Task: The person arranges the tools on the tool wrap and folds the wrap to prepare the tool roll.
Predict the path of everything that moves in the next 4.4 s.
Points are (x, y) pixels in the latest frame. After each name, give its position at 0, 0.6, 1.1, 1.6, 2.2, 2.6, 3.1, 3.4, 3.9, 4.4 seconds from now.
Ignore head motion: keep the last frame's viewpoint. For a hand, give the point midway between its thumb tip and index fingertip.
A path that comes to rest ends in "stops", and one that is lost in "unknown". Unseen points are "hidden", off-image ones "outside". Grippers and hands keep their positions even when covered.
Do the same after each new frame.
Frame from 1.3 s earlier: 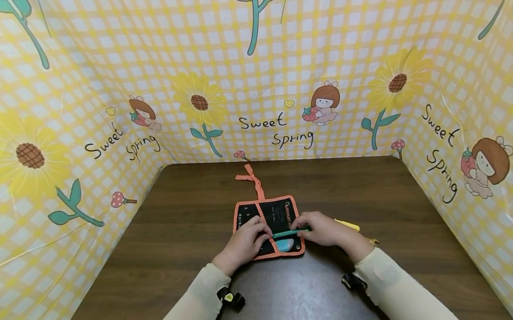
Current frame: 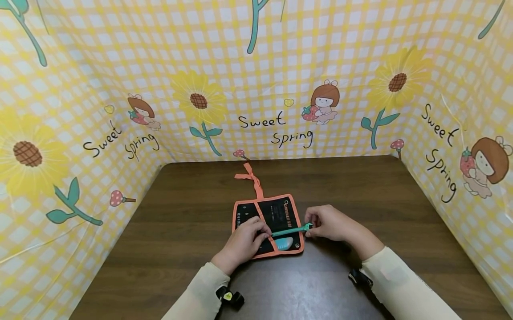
green wrench: (289, 231) (286, 231) (283, 232) (282, 233) (280, 233) (281, 236) stops
right hand: (297, 229) (291, 228) (288, 230) (283, 230) (279, 231) (280, 232) (282, 231) (287, 231) (303, 224) (321, 216)

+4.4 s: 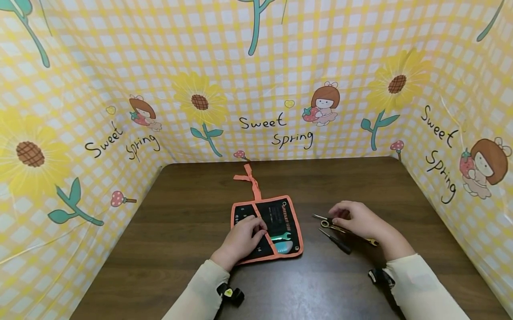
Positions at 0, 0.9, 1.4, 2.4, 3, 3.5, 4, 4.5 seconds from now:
yellow-handled screwdriver: (327, 220) (327, 220) (340, 223) (340, 220) (330, 218) (317, 222) (307, 223) (300, 228)
right hand: (322, 216) (340, 219) (340, 222) (341, 223) (331, 222) (321, 222) (309, 222) (301, 224)

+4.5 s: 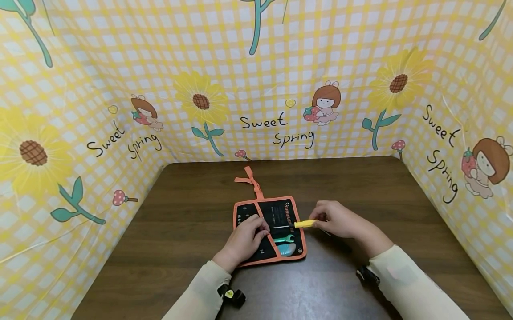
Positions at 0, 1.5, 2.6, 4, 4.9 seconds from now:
yellow-handled screwdriver: (300, 225) (293, 225) (286, 227) (279, 230) (277, 231)
right hand: (301, 224) (292, 223) (287, 224) (278, 228) (274, 228)

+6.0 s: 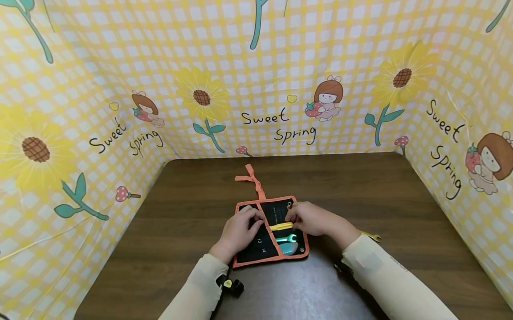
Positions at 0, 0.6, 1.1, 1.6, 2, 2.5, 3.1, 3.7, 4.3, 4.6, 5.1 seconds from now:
gold wrench: (369, 236) (369, 236) (369, 236) (369, 236) (350, 228) (350, 226) (351, 223) (351, 218) (350, 216) (346, 213) (338, 209)
right hand: (281, 223) (303, 216) (326, 214) (340, 222) (343, 228) (347, 228) (350, 224) (348, 218) (346, 218) (343, 216) (335, 211)

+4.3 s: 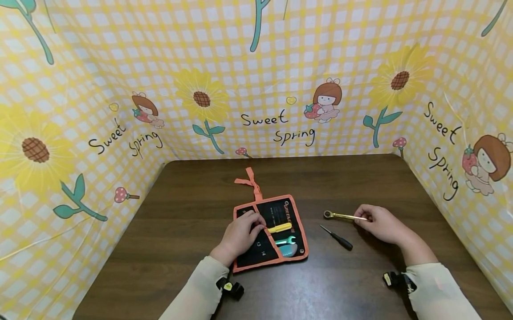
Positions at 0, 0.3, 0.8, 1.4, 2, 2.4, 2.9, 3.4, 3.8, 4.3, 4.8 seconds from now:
gold wrench: (349, 217) (345, 214) (337, 210) (329, 208) (317, 207) (309, 207) (300, 209) (290, 214) (285, 217) (283, 218) (281, 222)
right hand: (345, 219) (342, 216) (334, 212) (327, 210) (315, 207) (308, 207) (299, 208) (289, 211) (285, 214) (281, 214) (281, 217)

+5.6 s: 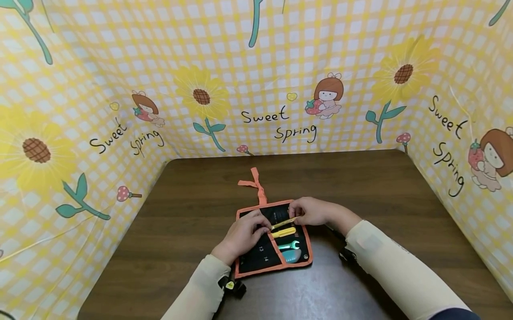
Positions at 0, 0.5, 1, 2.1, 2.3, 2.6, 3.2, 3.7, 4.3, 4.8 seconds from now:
gold wrench: (285, 222) (285, 222) (281, 223) (286, 222) (286, 222) (285, 222) (282, 222) (279, 222) (277, 224) (275, 225)

